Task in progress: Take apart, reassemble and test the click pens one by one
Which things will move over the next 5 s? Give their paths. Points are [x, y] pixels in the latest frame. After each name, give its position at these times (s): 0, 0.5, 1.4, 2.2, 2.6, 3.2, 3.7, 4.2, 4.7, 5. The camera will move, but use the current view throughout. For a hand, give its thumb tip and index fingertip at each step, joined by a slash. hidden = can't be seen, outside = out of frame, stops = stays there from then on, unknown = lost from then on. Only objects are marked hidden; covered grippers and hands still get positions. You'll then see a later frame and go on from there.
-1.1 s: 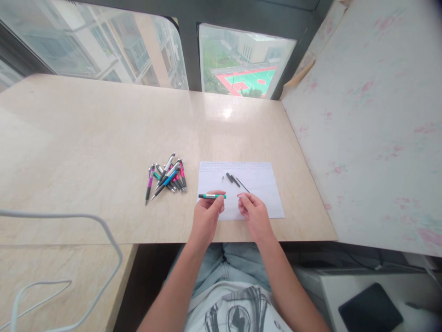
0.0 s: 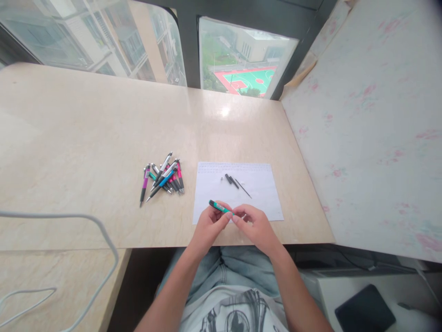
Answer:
green click pen barrel: [220, 207] [256, 185] [246, 184] [246, 184] [250, 181] [221, 211] [216, 209] stops
left hand: [234, 213]/[231, 213] [224, 207]/[225, 206] [235, 220]/[237, 225] [234, 219]/[233, 224] [232, 219]/[233, 224] [227, 216]/[228, 215] [222, 212]/[223, 209] stops
right hand: [233, 218]/[230, 215] [262, 193]/[261, 196] [238, 216]/[237, 226] [255, 195]/[252, 198] [256, 187]/[256, 194] [234, 217]/[235, 217] [249, 188]/[252, 194] [246, 184]/[243, 183] [243, 186]/[242, 187] [233, 207]/[231, 205]

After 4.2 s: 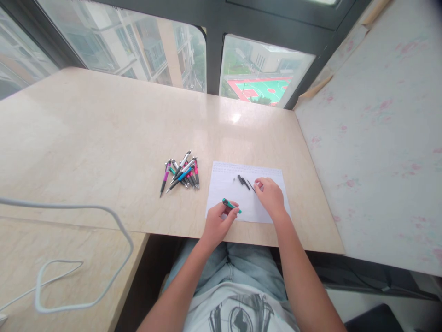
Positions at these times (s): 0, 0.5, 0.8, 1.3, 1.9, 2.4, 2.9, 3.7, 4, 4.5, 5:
thin ink refill: [252, 187] [252, 187] [252, 187] [252, 187] [252, 187] [252, 187] [252, 187] [252, 187] [255, 190] [262, 193] [256, 207]
right hand: [257, 186]/[254, 184] [255, 186]/[254, 187] [245, 204]/[243, 203] [250, 211]/[245, 209] [253, 206]/[248, 201] [251, 204]/[249, 203] [247, 207]/[245, 206] [258, 200]/[257, 199] [262, 198]/[260, 198] [271, 203]/[270, 200] [272, 211]/[268, 212]

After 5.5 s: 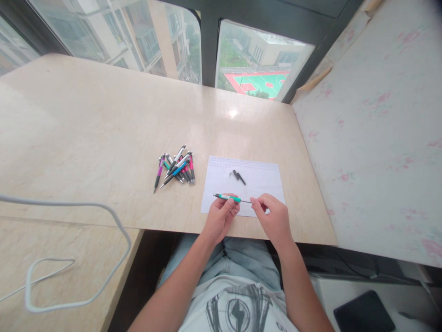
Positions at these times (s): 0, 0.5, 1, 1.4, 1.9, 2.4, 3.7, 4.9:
right hand: [253, 200]/[257, 213] [253, 201]/[251, 204] [256, 192]/[249, 185] [248, 182]/[242, 176] [246, 183]/[243, 181] [246, 186]/[246, 183] [262, 204]/[260, 202] [264, 203]/[261, 202]

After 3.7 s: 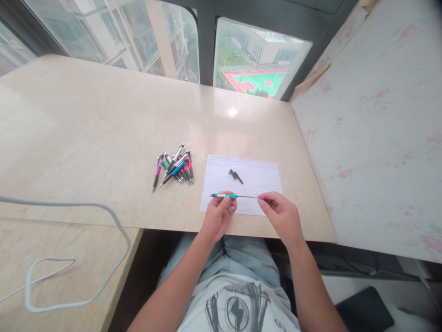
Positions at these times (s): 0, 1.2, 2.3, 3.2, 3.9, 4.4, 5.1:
black inner pen tube: [239, 178] [239, 178] [239, 178] [242, 176] [266, 202] [249, 200] [245, 201]
right hand: [261, 202]/[259, 200] [263, 201]/[260, 200] [256, 200]/[253, 199] [246, 181]/[246, 183] [277, 208]/[275, 204] [260, 206]/[256, 204] [253, 204]/[251, 205]

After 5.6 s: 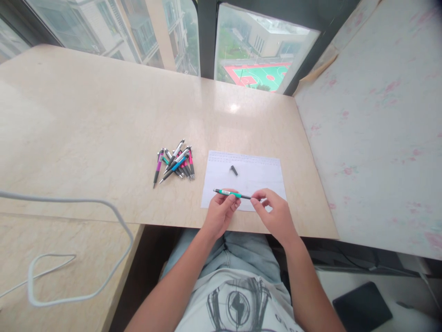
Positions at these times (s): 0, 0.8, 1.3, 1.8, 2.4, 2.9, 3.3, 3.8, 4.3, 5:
black rubber grip sleeve: [234, 171] [234, 171] [234, 171] [234, 171] [234, 171] [250, 176] [272, 202] [267, 202] [249, 198] [248, 198]
right hand: [253, 199]/[252, 199] [254, 197]/[250, 206] [252, 200]/[251, 201] [252, 199]/[253, 203] [247, 175]/[244, 179] [253, 181]/[252, 180] [276, 207]/[276, 203] [271, 205]/[270, 202] [254, 202]/[252, 199] [232, 173]/[227, 173]

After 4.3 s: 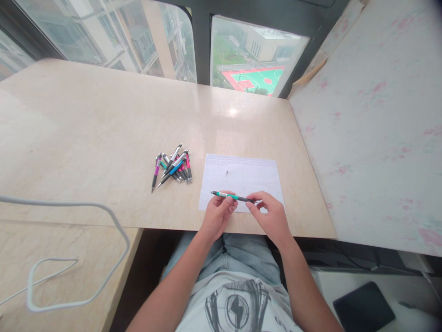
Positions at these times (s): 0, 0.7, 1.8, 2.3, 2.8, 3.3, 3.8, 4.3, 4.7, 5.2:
green click pen barrel: [226, 196] [225, 196] [226, 196] [226, 196] [227, 197] [227, 196] [226, 196] [228, 197] [236, 196] [249, 202]
black rubber grip sleeve: [244, 199] [243, 199] [246, 199] [246, 199] [246, 200] [247, 200] [246, 200] [248, 201] [240, 220] [244, 227]
silver pen tip cone: [227, 172] hidden [256, 201] [256, 201] [255, 201] [255, 202] [255, 202] [257, 203] [242, 231] [242, 238]
left hand: [233, 198]/[233, 195] [230, 197]/[232, 195] [233, 197]/[233, 194] [233, 198]/[234, 195] [234, 199]/[234, 195] [234, 199]/[234, 195] [234, 199]/[235, 196] [235, 199]/[235, 196] [241, 204]/[241, 202] [251, 215]/[250, 212]
right hand: [251, 204]/[248, 201] [230, 175]/[225, 175] [258, 203]/[256, 201] [257, 203]/[255, 202] [258, 199]/[253, 203] [256, 201]/[255, 205] [256, 201]/[255, 207] [258, 200]/[257, 210] [249, 205]/[245, 206] [246, 203]/[246, 189]

